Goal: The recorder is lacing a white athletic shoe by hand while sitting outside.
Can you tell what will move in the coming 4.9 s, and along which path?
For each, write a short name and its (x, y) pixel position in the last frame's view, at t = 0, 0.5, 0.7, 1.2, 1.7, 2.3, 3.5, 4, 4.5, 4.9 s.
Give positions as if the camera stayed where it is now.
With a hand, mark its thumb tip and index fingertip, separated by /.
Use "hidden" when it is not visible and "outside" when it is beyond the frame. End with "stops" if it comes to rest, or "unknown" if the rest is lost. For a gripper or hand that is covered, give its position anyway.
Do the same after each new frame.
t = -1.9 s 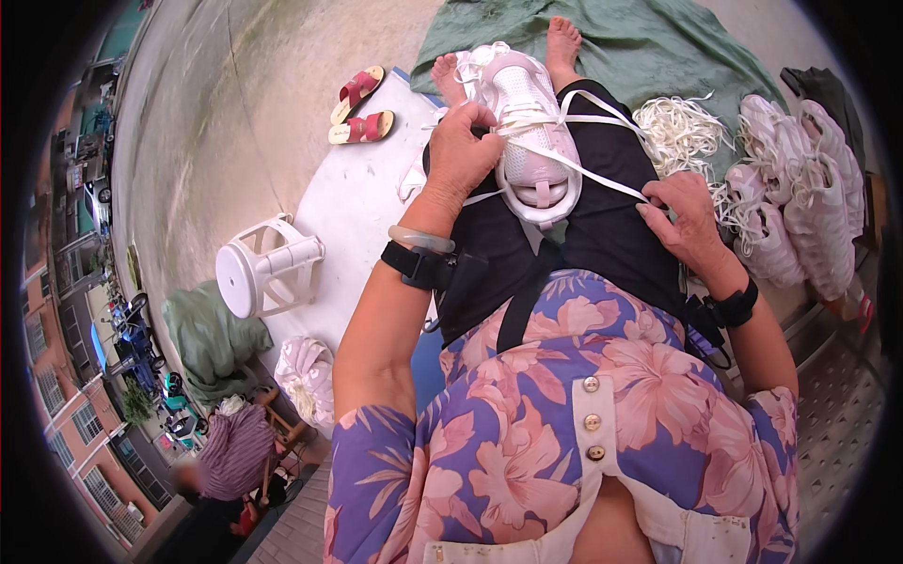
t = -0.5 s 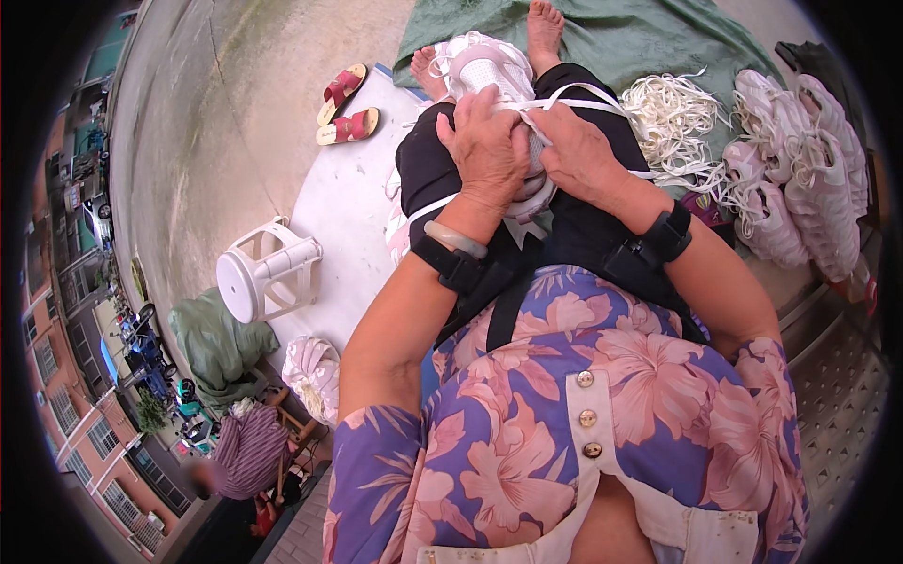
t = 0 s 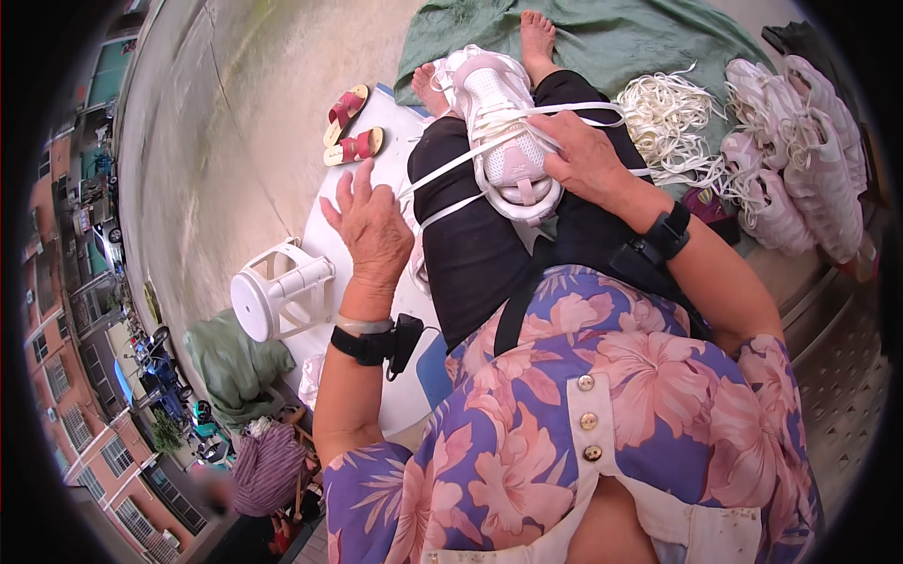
flat white shoelace: (497, 134) (505, 128) (507, 126) (506, 129) (508, 131) (509, 142) (511, 138) (560, 164) (567, 167) (534, 169)
left hand: (390, 205)/(389, 201) (398, 187)/(391, 176) (471, 150)/(464, 132) (490, 149)/(475, 147) (479, 185)/(468, 190) (461, 237)/(452, 244) (493, 274)/(487, 266) (556, 114)/(556, 116) (569, 140)/(570, 130) (427, 99)/(440, 76)
right hand: (551, 156)/(531, 121) (544, 113)/(559, 108) (529, 93)/(540, 96) (527, 117)/(539, 131) (523, 116)/(542, 125) (559, 158)/(566, 156) (521, 271)/(512, 259) (609, 331)/(588, 331) (635, 313)/(611, 317) (847, 210)/(844, 175)

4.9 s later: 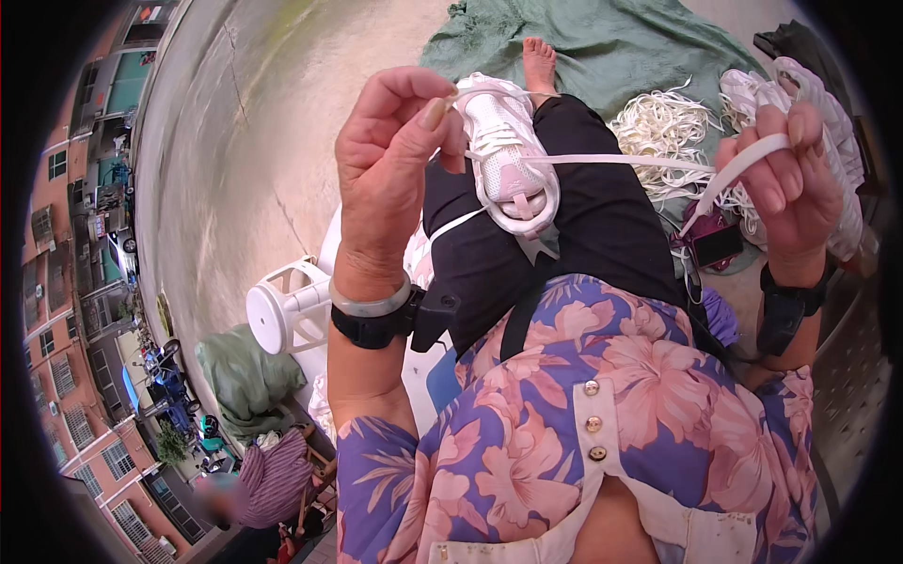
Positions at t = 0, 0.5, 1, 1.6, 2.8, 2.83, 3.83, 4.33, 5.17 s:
flat white shoelace: (519, 152) (452, 179) (501, 153) (515, 139) (517, 138) (515, 138) (520, 150) (513, 150) (522, 152)
left hand: (437, 103)/(448, 87) (158, 286)/(147, 267) (410, 177)/(416, 175) (506, 172)/(503, 162) (512, 161)/(512, 155) (512, 160)/(512, 154) (494, 168)/(491, 159) (464, 167)/(455, 168) (494, 165)/(492, 157)

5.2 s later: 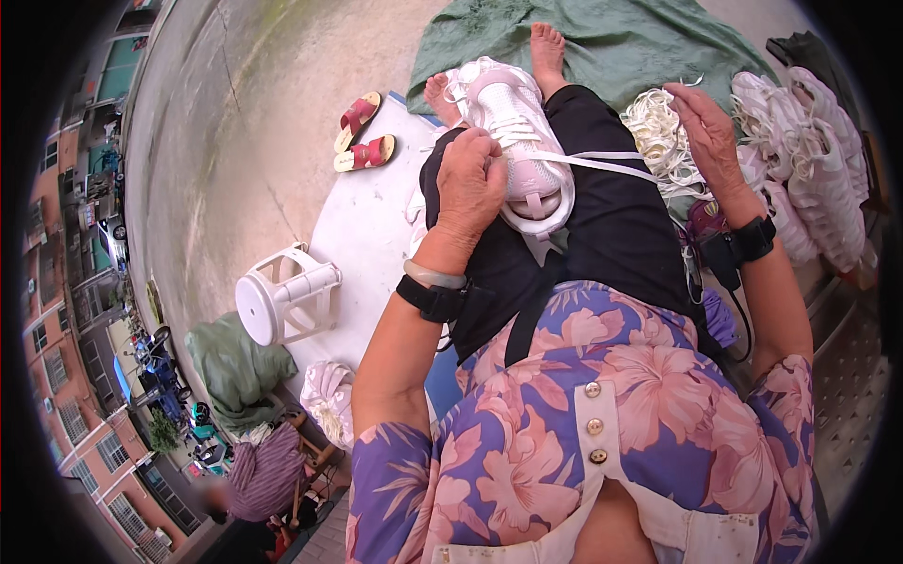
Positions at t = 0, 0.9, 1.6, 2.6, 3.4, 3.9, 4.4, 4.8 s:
flat white shoelace: (528, 151) (567, 152) (516, 134) (513, 140) (515, 146) stops
left hand: (496, 163)/(494, 155) (555, 157)/(560, 148) (498, 106)/(502, 99) (493, 159)/(493, 151) (506, 160)/(503, 152) (313, 236)/(314, 238) (457, 184)/(453, 156) (434, 192)/(438, 193)
right hand: (678, 104)/(670, 91) (576, 97)/(572, 97) (540, 155)/(539, 148) (531, 155)/(534, 146) (531, 154)/(530, 148) (583, 84)/(564, 89) (653, 104)/(618, 110) (644, 81)/(590, 95)

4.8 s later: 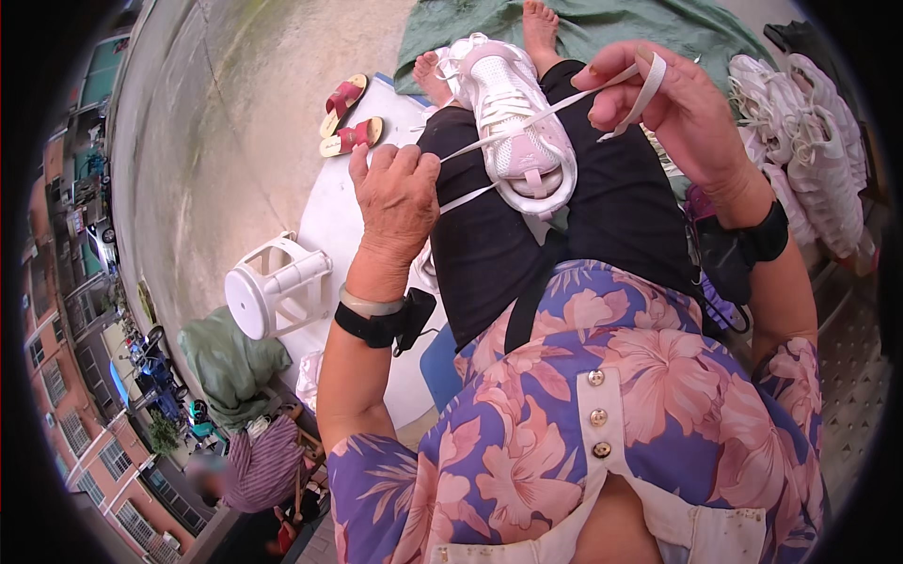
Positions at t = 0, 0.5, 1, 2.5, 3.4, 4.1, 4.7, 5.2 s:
left hand: (427, 172)/(432, 173) (374, 202)/(374, 200) (482, 164)/(494, 133) (480, 156)/(483, 148) (457, 177)/(462, 174) (370, 204)/(373, 198) (310, 254)/(317, 258) (477, 137)/(485, 156)
right hand: (657, 55)/(597, 67) (694, 214)/(675, 205) (582, 163)/(573, 154) (549, 158)/(570, 145) (551, 147)/(546, 120) (607, 149)/(605, 135) (767, 166)/(765, 171) (563, 120)/(558, 127)

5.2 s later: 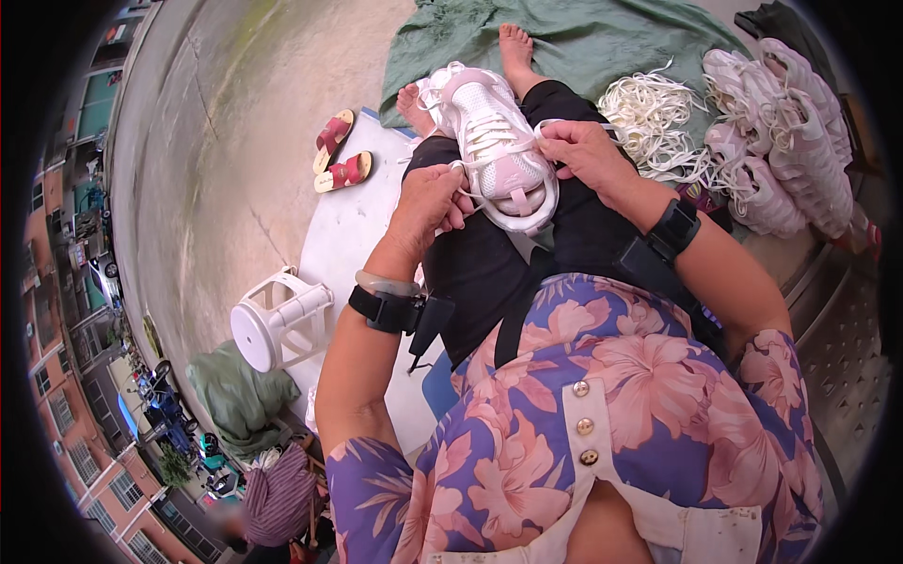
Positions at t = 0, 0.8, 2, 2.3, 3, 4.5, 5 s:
flat white shoelace: (495, 141) (498, 141) (488, 139) (487, 139) (486, 140) (484, 158) (494, 161)
left hand: (458, 167)/(467, 184) (424, 189)/(432, 214) (460, 152)/(454, 148) (460, 149)/(453, 147) (460, 156)/(444, 145) (387, 157)/(363, 155) (451, 170)/(436, 151)
right hand: (538, 143)/(534, 150) (534, 129)/(532, 133) (511, 184)/(497, 170) (508, 173)/(494, 157) (498, 169)/(492, 163) (544, 188)/(538, 182) (724, 242)/(726, 241)

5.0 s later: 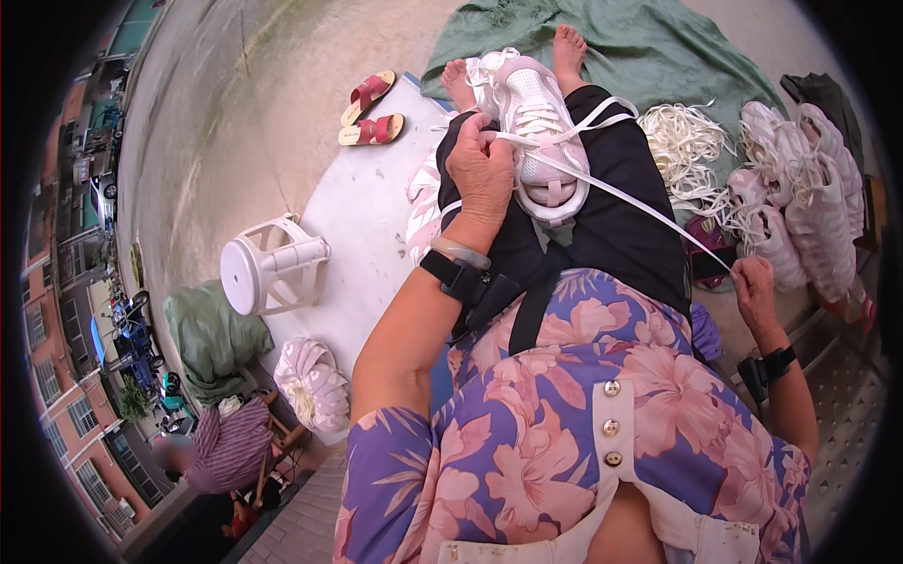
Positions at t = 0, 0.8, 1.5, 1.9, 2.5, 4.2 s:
flat white shoelace: (538, 144) (536, 126) (539, 120) (549, 119) (544, 142) (542, 146)
left hand: (495, 142)/(484, 121) (557, 153)/(553, 146) (569, 145)/(559, 146) (569, 147)/(562, 146) (403, 249)/(399, 242) (483, 139)/(477, 142)
right hand: (733, 274)/(735, 273) (568, 161)/(570, 134) (576, 154)/(575, 143) (586, 160)/(584, 146) (585, 164)/(584, 140) (581, 141)/(592, 142)

